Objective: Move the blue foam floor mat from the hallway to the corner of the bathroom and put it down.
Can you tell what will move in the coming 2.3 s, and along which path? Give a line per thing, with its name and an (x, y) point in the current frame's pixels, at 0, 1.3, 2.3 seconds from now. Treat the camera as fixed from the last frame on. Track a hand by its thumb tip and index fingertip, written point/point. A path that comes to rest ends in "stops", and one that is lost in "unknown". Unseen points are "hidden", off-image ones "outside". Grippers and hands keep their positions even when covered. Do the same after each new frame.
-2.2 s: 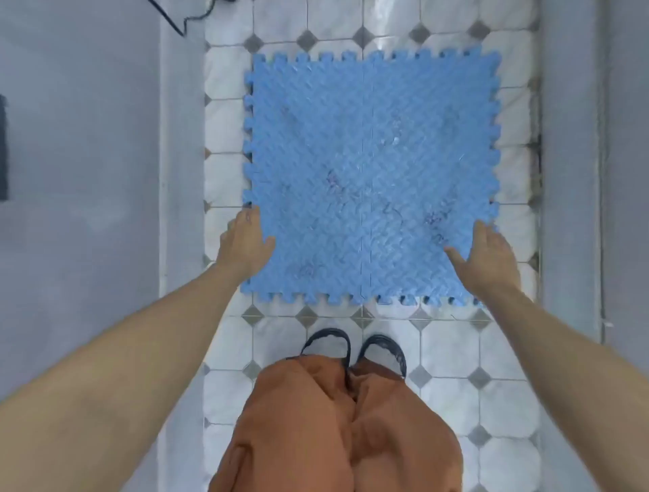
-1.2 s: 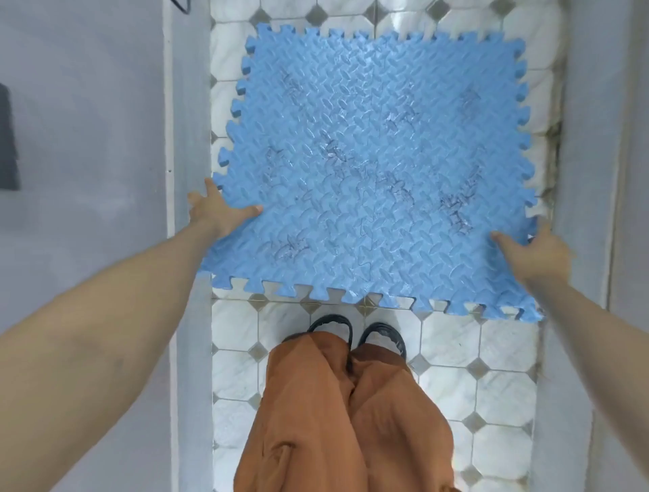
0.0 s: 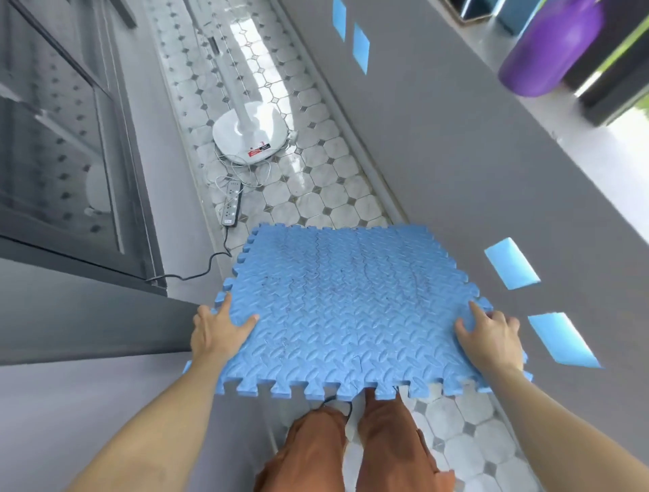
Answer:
blue foam floor mat: (350, 299) outside outside
left hand: (257, 313)/(227, 294) outside outside
right hand: (464, 319)/(475, 302) outside outside

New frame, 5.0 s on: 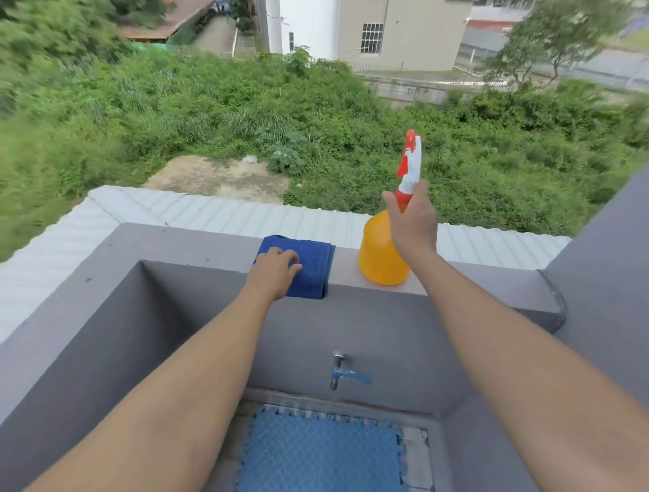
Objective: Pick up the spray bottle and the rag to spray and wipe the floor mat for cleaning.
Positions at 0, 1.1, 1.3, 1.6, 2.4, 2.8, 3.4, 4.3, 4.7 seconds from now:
dark blue rag: (301, 266) (261, 342) (241, 434) outside outside outside (236, 482) outside outside
orange spray bottle: (388, 238) (397, 285) (386, 414) outside outside outside outside outside outside
left hand: (298, 262)/(295, 263) (262, 351)/(258, 337) (233, 435)/(234, 426) (224, 491)/outside outside outside (232, 482)/(238, 481) outside/(248, 490) outside
right hand: (389, 191)/(405, 193) (395, 237)/(403, 247) (382, 361)/(401, 339) outside outside outside outside outside outside

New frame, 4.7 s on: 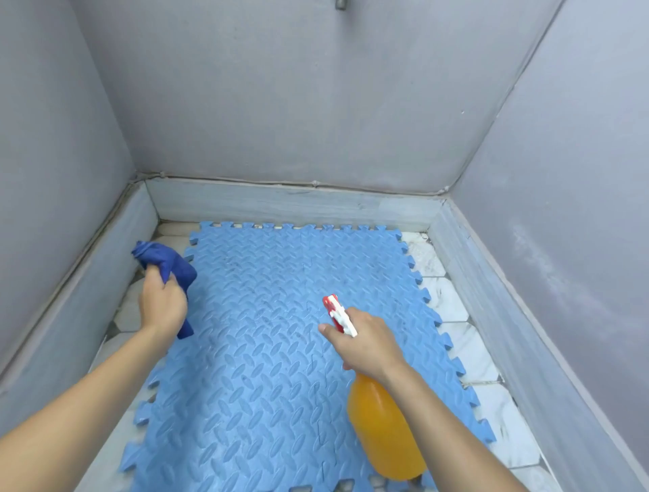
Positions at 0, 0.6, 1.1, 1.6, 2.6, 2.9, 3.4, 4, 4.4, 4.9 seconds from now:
dark blue rag: (170, 269) (179, 279) (232, 331) (236, 333) (229, 348) (227, 352) (229, 350) stops
orange spray bottle: (379, 409) outside outside outside (390, 418) (372, 415) (445, 417) outside outside outside
left hand: (166, 277)/(169, 267) (173, 292)/(178, 262) (261, 339)/(260, 314) (266, 352)/(259, 328) (238, 385)/(240, 356) (235, 391)/(237, 362) (241, 390)/(241, 359) (244, 384)/(244, 353) stops
right hand: (320, 323)/(342, 334) outside/(316, 487) (397, 466)/outside (455, 424)/(463, 477) (337, 308)/(350, 344) (302, 321)/(320, 352) (432, 309)/(432, 346) (467, 483)/outside (497, 487)/outside (590, 463)/(601, 470)

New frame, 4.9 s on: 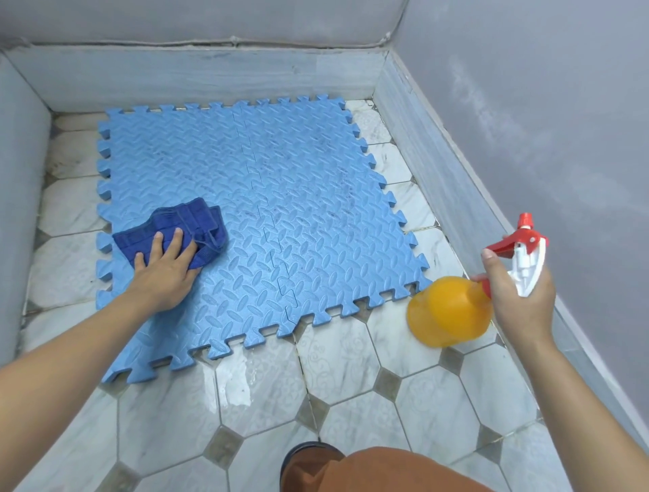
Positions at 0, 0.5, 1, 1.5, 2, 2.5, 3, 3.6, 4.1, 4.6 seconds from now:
dark blue rag: (174, 233) (173, 235) (171, 234) (148, 213) (173, 197) (240, 222) (141, 192) (201, 153) (212, 135) (135, 122)
orange spray bottle: (461, 304) (456, 307) (447, 297) stops
left hand: (199, 264)/(192, 240) (200, 264)/(192, 241) (208, 264)/(191, 229) (186, 210)/(180, 192) (207, 200)/(189, 177) (266, 238)/(268, 215) (167, 198)/(152, 187) (221, 160)/(218, 142) (233, 141)/(233, 126) (159, 123)/(149, 110)
right hand: (486, 250)/(494, 257) (443, 305)/(477, 326) (310, 259)/(323, 225) (296, 235)/(302, 211) (301, 235)/(305, 212) (298, 232)/(305, 212) (288, 231)/(295, 220) (262, 186)/(263, 181) stops

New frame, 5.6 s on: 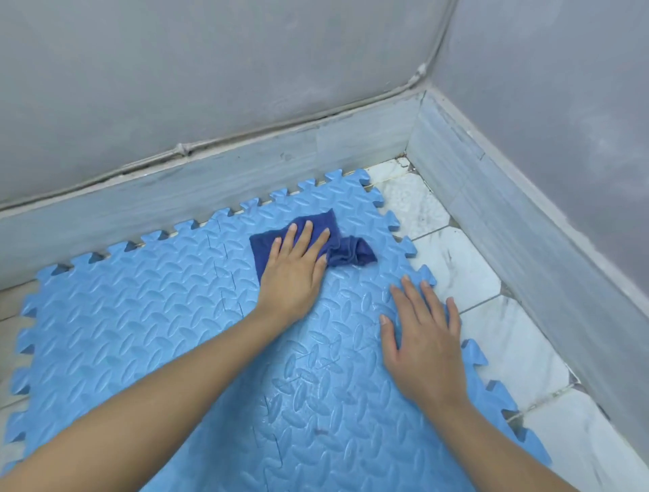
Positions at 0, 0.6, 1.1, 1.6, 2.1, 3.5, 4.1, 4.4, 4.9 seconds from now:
dark blue rag: (307, 246) (224, 409) (378, 269) (311, 314) (269, 359) outside outside outside outside
left hand: (321, 253)/(321, 227) (225, 445)/(243, 394) (396, 289)/(404, 260) (331, 334)/(335, 298) (270, 385)/(275, 343) outside outside outside outside
right hand: (389, 318)/(397, 292) (393, 321)/(397, 295) (477, 401)/(478, 360) (481, 417)/(477, 357) (493, 420)/(484, 361) outside/(255, 464) outside/(261, 471) outside/(285, 452) (510, 461)/(493, 411)

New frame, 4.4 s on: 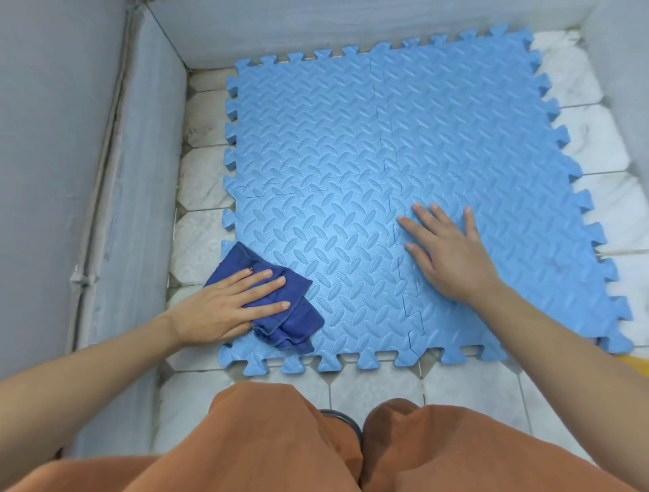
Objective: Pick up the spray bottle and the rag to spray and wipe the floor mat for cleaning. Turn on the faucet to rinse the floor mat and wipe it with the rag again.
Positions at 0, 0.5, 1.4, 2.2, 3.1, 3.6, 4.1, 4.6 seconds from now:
dark blue rag: (270, 297) (457, 280) (476, 278) (449, 220) (236, 137) (390, 157) (364, 199) (364, 199)
left hand: (254, 316)/(284, 293) (475, 309)/(499, 291) (482, 293)/(502, 286) (453, 235)/(466, 221) (244, 146)/(235, 130) (401, 171)/(406, 146) (351, 178)/(350, 145) (287, 43)/(282, 9)
right hand: (413, 242)/(405, 219) (583, 263)/(580, 238) (600, 257)/(591, 234) (602, 244)/(593, 235) (466, 187)/(481, 159) (467, 187)/(480, 160) (465, 173)/(481, 152) outside

